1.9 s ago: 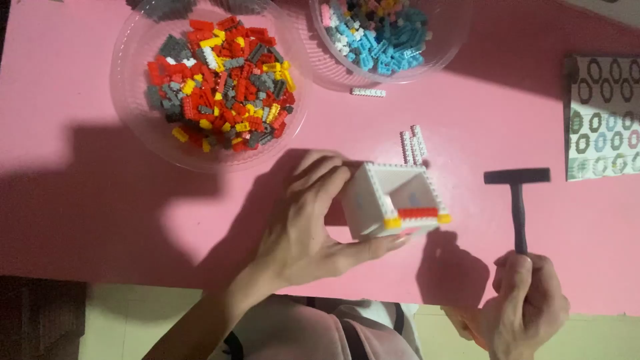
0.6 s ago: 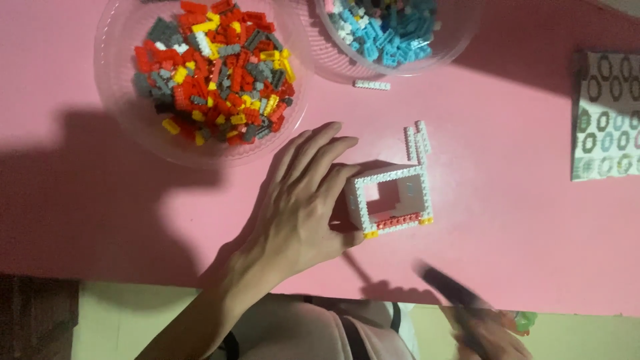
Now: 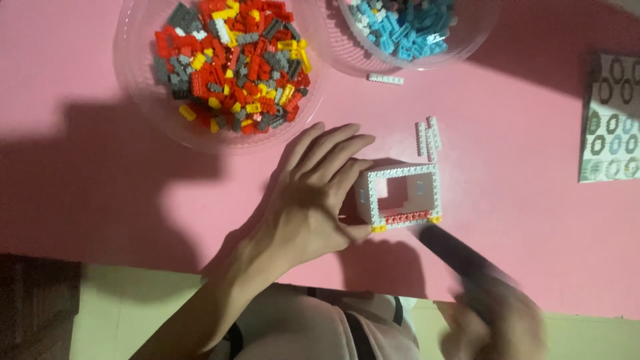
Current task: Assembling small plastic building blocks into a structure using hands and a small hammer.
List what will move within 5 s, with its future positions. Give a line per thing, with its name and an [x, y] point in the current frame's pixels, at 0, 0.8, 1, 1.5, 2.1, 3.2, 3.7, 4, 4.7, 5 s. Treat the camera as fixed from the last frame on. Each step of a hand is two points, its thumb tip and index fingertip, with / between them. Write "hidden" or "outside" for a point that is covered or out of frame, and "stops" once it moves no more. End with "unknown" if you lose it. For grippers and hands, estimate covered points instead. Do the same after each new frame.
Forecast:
small black hammer: [463, 265] [560, 241] [581, 271] [496, 210] [495, 209] [481, 185] stops
white block house base with pink door: [397, 197] [398, 199] [398, 200] [394, 212] [389, 205] [423, 275] [439, 256] [444, 258] [433, 244] [443, 244]
left hand: [377, 229]/[367, 163] [380, 225]/[369, 162] [379, 223]/[377, 162] [399, 230]/[386, 166] [413, 250]/[375, 175] [406, 339]/[432, 213] [378, 241]/[403, 192] [399, 256]/[412, 193] [418, 261]/[423, 160] [429, 271]/[439, 173]
right hand: [465, 312]/[436, 236] [507, 301]/[508, 298] [515, 333]/[522, 318] [507, 260]/[495, 265] [482, 247]/[493, 255] [426, 302]/[461, 240] [410, 288]/[476, 213] [419, 289]/[469, 248] [448, 278]/[506, 199] [466, 269]/[491, 202]

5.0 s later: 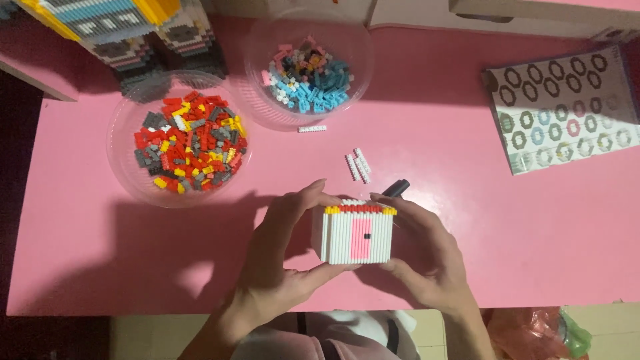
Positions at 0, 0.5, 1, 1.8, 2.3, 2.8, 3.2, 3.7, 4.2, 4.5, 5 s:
white block house base with pink door: [356, 243] [331, 254] [339, 264] [325, 264] [344, 209] [350, 219] [350, 225] [353, 229] [345, 228] [346, 227] [338, 213]
white block house top section with red and yellow trim: hidden hidden hidden hidden hidden hidden hidden hidden hidden [347, 197] [338, 186]
left hand: [353, 269]/[326, 186] [384, 291]/[338, 199] [343, 251]/[346, 220] [328, 256]/[308, 204] [304, 192]/[316, 168] [302, 185]/[334, 176] [298, 190]/[332, 190] [344, 251]/[346, 200] [335, 247]/[340, 203] [338, 245]/[337, 197] [341, 236]/[324, 187]
right hand: [385, 262]/[393, 202] [382, 273]/[361, 213] [328, 260]/[334, 224] [330, 282]/[337, 220] [327, 238]/[382, 175] [357, 224]/[374, 183] [366, 240]/[381, 194] [348, 249]/[371, 198] [354, 248]/[355, 231] [355, 244]/[355, 228] [356, 232]/[359, 213]

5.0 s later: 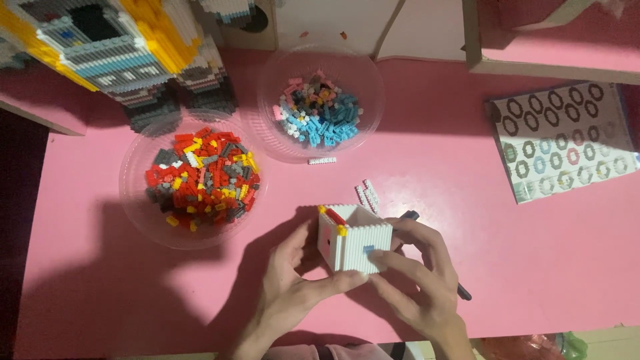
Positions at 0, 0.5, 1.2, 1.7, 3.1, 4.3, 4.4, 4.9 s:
white block house base with pink door: [354, 250] [336, 240] [331, 236] [345, 254] [354, 277] [346, 287] [345, 286] [336, 296]
white block house top section with red and yellow trim: [353, 222] [341, 214] [336, 211] [346, 226] [381, 272] [372, 281] [371, 280] [361, 292]
left hand: [359, 276]/[337, 220] [359, 267]/[300, 210] [346, 260]/[296, 207] [340, 267]/[320, 234] [367, 298]/[350, 237] [354, 306]/[336, 246] [354, 304]/[333, 243] [347, 335]/[348, 254]
right hand: [373, 270]/[376, 252] [371, 261]/[369, 243] [366, 254]/[379, 225] [367, 273]/[374, 257] [374, 295]/[365, 289] [374, 307]/[358, 303] [377, 308]/[365, 309] [348, 325]/[350, 320]

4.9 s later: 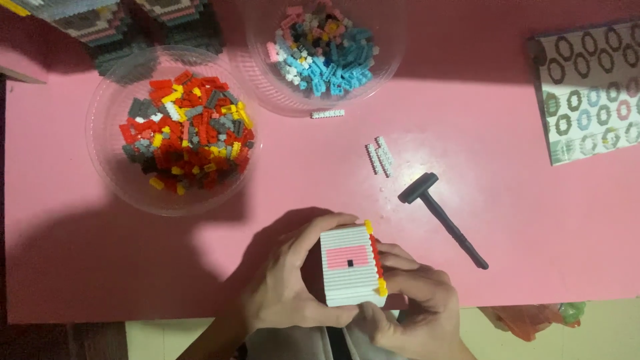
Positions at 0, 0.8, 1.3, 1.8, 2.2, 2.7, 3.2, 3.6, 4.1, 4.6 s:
white block house base with pink door: [343, 267] [349, 278] [348, 283] [345, 283] [344, 282] [345, 280] [335, 291] [327, 268] [316, 260] [331, 234]
white block house top section with red and yellow trim: [371, 263] [378, 271] [377, 277] [375, 280] [373, 278] [374, 276] [383, 285] [409, 265] [401, 248] [415, 247]
left hand: [354, 309]/[358, 221] [353, 305]/[357, 238] [360, 311]/[360, 244] [359, 314]/[360, 247] [362, 315]/[363, 253] [366, 300]/[367, 249] [352, 326]/[346, 260] [334, 287]/[338, 227] [349, 301]/[306, 215] [346, 263]/[295, 190]
right hand: [356, 298]/[358, 292] [386, 307]/[360, 289] [366, 308]/[357, 304] [358, 317]/[359, 316] [363, 321]/[353, 301] [360, 322]/[348, 312] [376, 319]/[382, 341] [391, 302]/[382, 293] [371, 276]/[386, 270] [466, 246]/[430, 255]

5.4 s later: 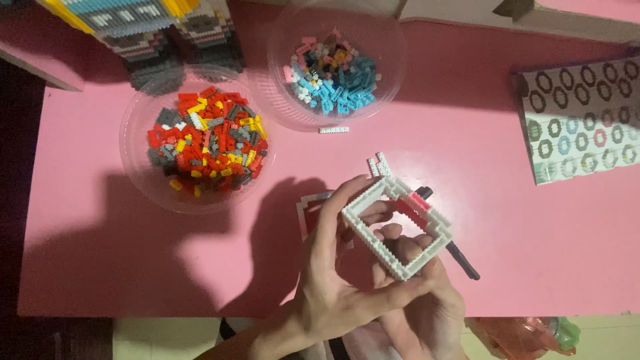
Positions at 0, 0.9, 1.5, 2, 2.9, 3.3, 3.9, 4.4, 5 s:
white block house top section with red and yellow trim: [397, 227] [375, 249] [369, 234] [368, 225] [376, 222] [362, 230] [360, 233] [363, 236] [362, 211]
left hand: [425, 285]/[370, 180] [371, 273]/[359, 243] [368, 260]/[363, 260] [364, 248]/[360, 246] [361, 248]/[358, 247] [372, 282]/[353, 184] [351, 248]/[367, 198] [364, 247]/[373, 204] [366, 266]/[352, 165]
right hand: [430, 260]/[421, 242] [382, 285]/[369, 269] [379, 262]/[371, 249] [390, 254]/[387, 255] [387, 243]/[390, 246] [366, 261]/[369, 248] [377, 261]/[356, 248] [377, 253]/[370, 250] [368, 256]/[362, 245]

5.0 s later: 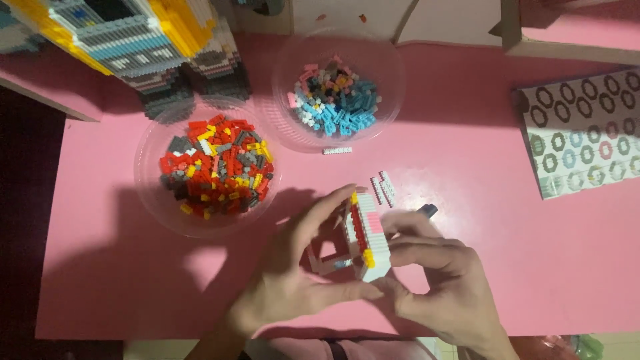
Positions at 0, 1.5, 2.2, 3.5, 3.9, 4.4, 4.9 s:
white block house top section with red and yellow trim: [367, 236] [366, 229] [370, 227] [374, 218] [375, 218] [379, 225] [383, 228]
left hand: [373, 293]/[356, 191] [370, 279]/[366, 187] [376, 266]/[362, 187] [398, 268]/[365, 171] [388, 266]/[365, 170] [404, 277]/[373, 176] [383, 281]/[375, 183]
right hand: [374, 281]/[368, 271] [383, 264]/[373, 254] [394, 262]/[383, 241] [388, 258]/[389, 245] [390, 260]/[389, 236] [391, 264]/[393, 252] [403, 265]/[400, 253]

